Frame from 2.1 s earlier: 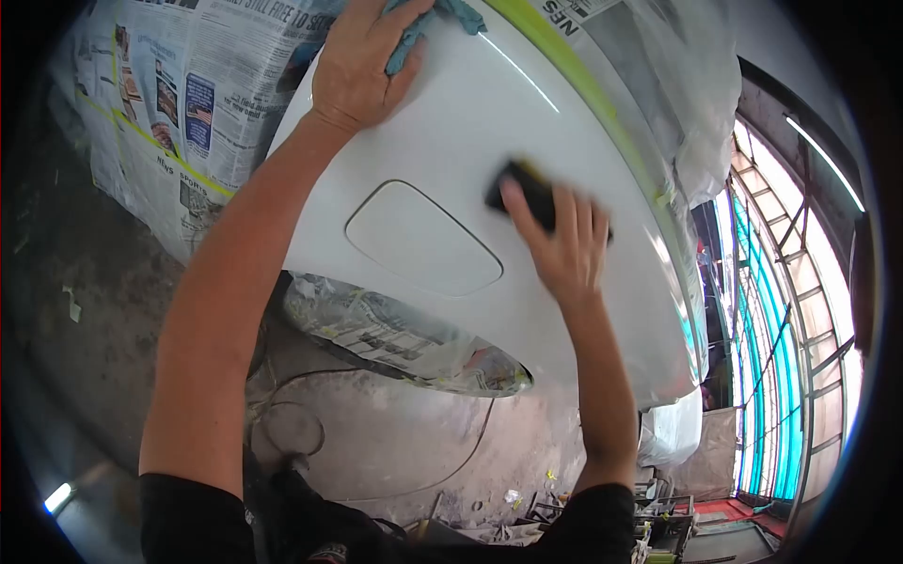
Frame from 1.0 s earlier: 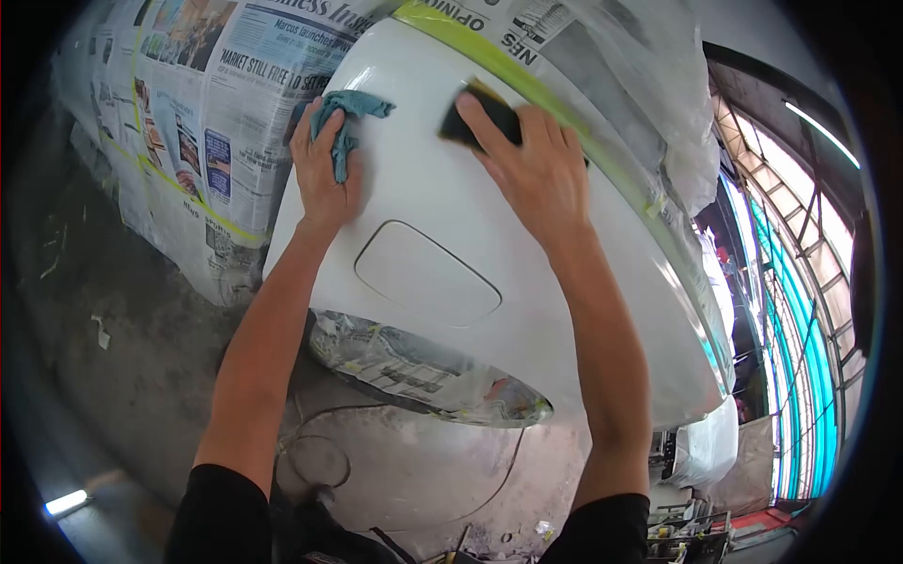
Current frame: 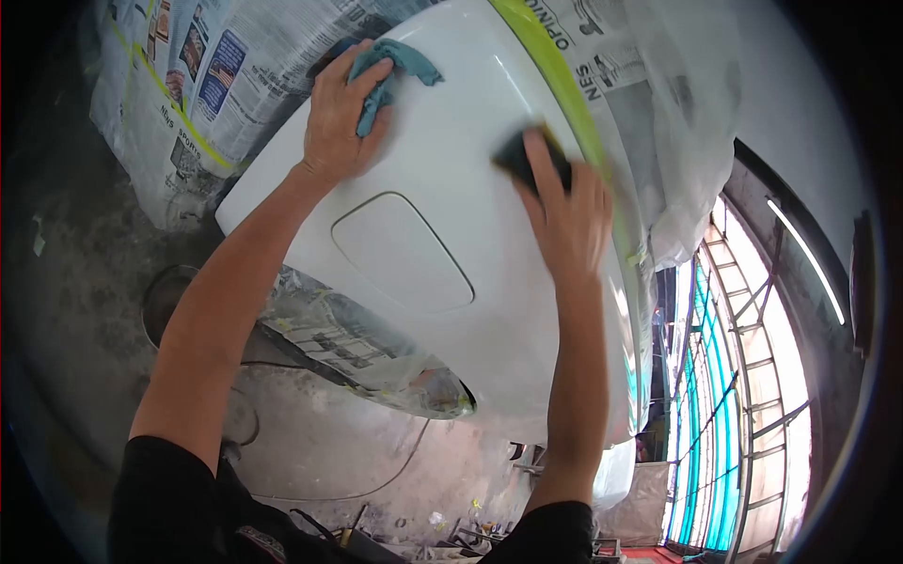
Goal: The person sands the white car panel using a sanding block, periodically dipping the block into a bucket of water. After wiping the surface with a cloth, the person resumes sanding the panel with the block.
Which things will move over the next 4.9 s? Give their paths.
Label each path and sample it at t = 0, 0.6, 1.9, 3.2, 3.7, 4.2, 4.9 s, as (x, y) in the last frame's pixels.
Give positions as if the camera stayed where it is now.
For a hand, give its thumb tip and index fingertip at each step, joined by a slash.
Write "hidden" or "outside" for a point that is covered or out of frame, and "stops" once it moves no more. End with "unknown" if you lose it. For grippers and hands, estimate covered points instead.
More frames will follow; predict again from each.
black and yellow sanding block: (545, 169) (520, 217) (506, 171) (573, 211) (583, 269) (566, 311) (522, 209)
left hand: (385, 102)/(391, 61) (382, 102)/(384, 58) (376, 97)/(374, 56) (380, 97)/(368, 55) (377, 96)/(362, 54) (379, 97)/(371, 55) (382, 100)/(373, 58)
right hand: (525, 189)/(530, 143) (518, 198)/(491, 164) (497, 189)/(486, 149) (559, 229)/(561, 198) (573, 285)/(572, 258) (557, 310)/(556, 292) (513, 220)/(497, 186)

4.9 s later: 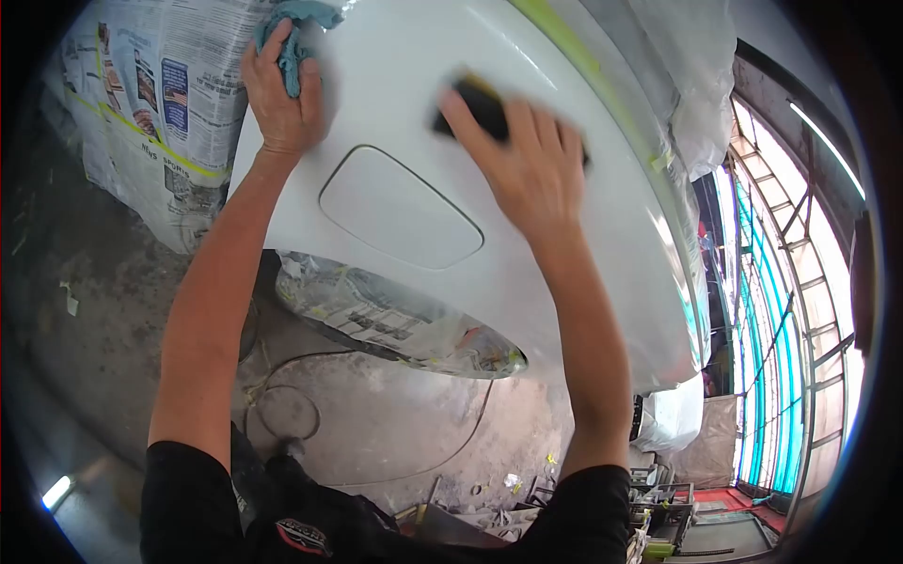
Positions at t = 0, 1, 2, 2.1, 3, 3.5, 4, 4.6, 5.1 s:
black and yellow sanding block: (497, 121) (426, 116) (646, 261) (644, 259) (653, 272) (656, 255) (645, 203) (569, 116) (573, 138)
blue cloth: (298, 28) (298, 45) (296, 29) (300, 29) (635, 237) (452, 16) (458, 6) (456, 6) (458, 13)
left hand: (311, 59)/(286, 25) (308, 63)/(279, 27) (315, 57)/(283, 23) (316, 59)/(288, 22) (611, 228)/(628, 231) (395, 2)/(458, 8) outside stops
right hand: (493, 138)/(456, 102) (435, 140)/(389, 104) (626, 258)/(665, 255) (623, 258)/(664, 255) (636, 264)/(675, 274) (640, 233)/(673, 259) (623, 179)/(664, 210) (543, 111)/(613, 132) (557, 126)/(622, 149)

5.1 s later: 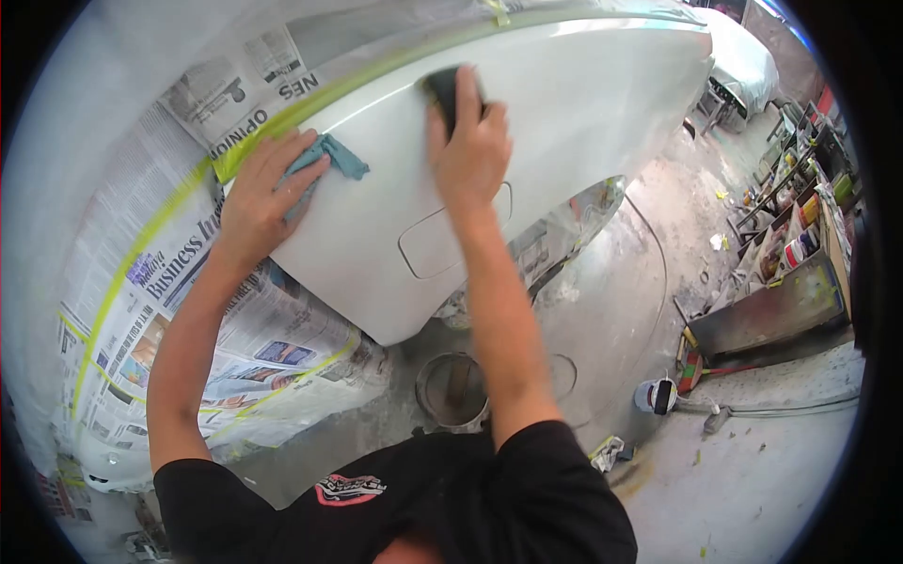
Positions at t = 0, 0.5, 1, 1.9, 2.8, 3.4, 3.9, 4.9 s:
black and yellow sanding block: (454, 99) (517, 58) (515, 54) (531, 44) (505, 57) (371, 129) (426, 93) (540, 51)
blue cloth: (327, 158) (328, 160) (318, 155) (313, 156) (317, 157) (274, 146) (269, 140) (280, 145)
left hand: (300, 187)/(324, 157) (300, 194)/(322, 160) (292, 188)/(314, 156) (289, 188)/(308, 154) (291, 187)/(313, 155) (266, 171)/(275, 133) (258, 166)/(259, 128) (271, 169)/(278, 134)
right hand: (440, 104)/(477, 63) (495, 69)/(532, 41) (487, 70)/(519, 35) (504, 60)/(539, 29) (478, 74)/(506, 44) (390, 134)/(371, 85) (426, 108)/(421, 62) (514, 62)/(548, 36)

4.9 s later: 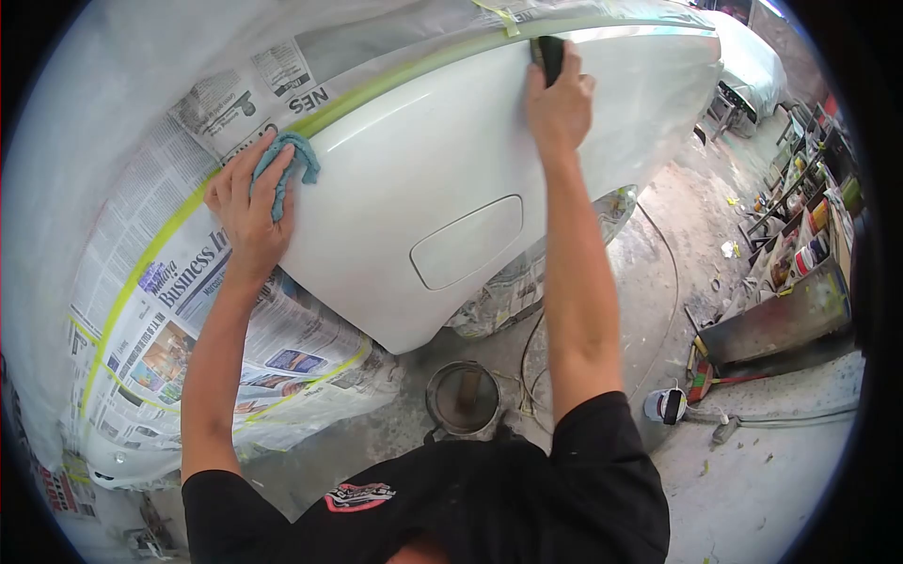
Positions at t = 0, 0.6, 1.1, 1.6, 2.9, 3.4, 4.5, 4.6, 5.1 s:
black and yellow sanding block: (550, 62) (449, 135) (458, 128) (589, 91) (471, 95) (615, 212) (618, 373) (609, 358) (484, 380)
blue cloth: (291, 159) (295, 161) (298, 161) (299, 161) (302, 162) (368, 169) (302, 206) (335, 247) (463, 399)
left hand: (283, 182)/(289, 148) (286, 183)/(293, 149) (286, 182)/(294, 151) (290, 182)/(299, 151) (294, 186)/(301, 152) (363, 197)/(379, 159) (325, 247)/(310, 213) (354, 286)/(340, 259) (474, 405)/(482, 363)
right hand: (524, 73)/(558, 46) (455, 135)/(478, 89) (463, 132)/(487, 89) (567, 89)/(612, 83) (467, 107)/(493, 65) (607, 208)/(624, 181) (613, 363)/(618, 357) (606, 346)/(605, 343) (485, 340)/(479, 348)

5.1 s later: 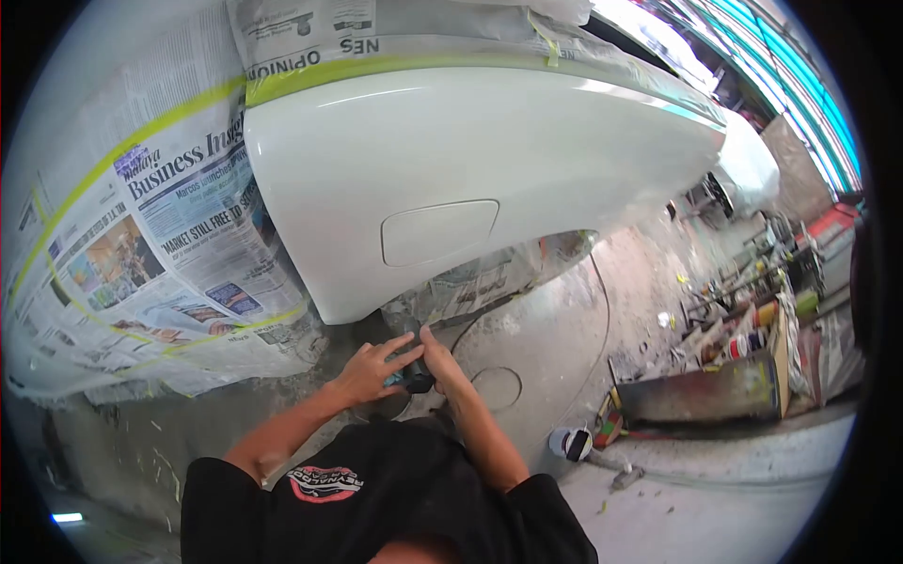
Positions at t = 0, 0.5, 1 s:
black and yellow sanding block: (415, 367) (385, 342) (403, 341)
blue cloth: (392, 378) (360, 358) (376, 343)
left hand: (401, 387)/(419, 348) (360, 331)/(366, 324) (392, 336)/(391, 303)
right hand: (424, 328)/(414, 336) (381, 353)/(396, 311) (396, 353)/(412, 315)

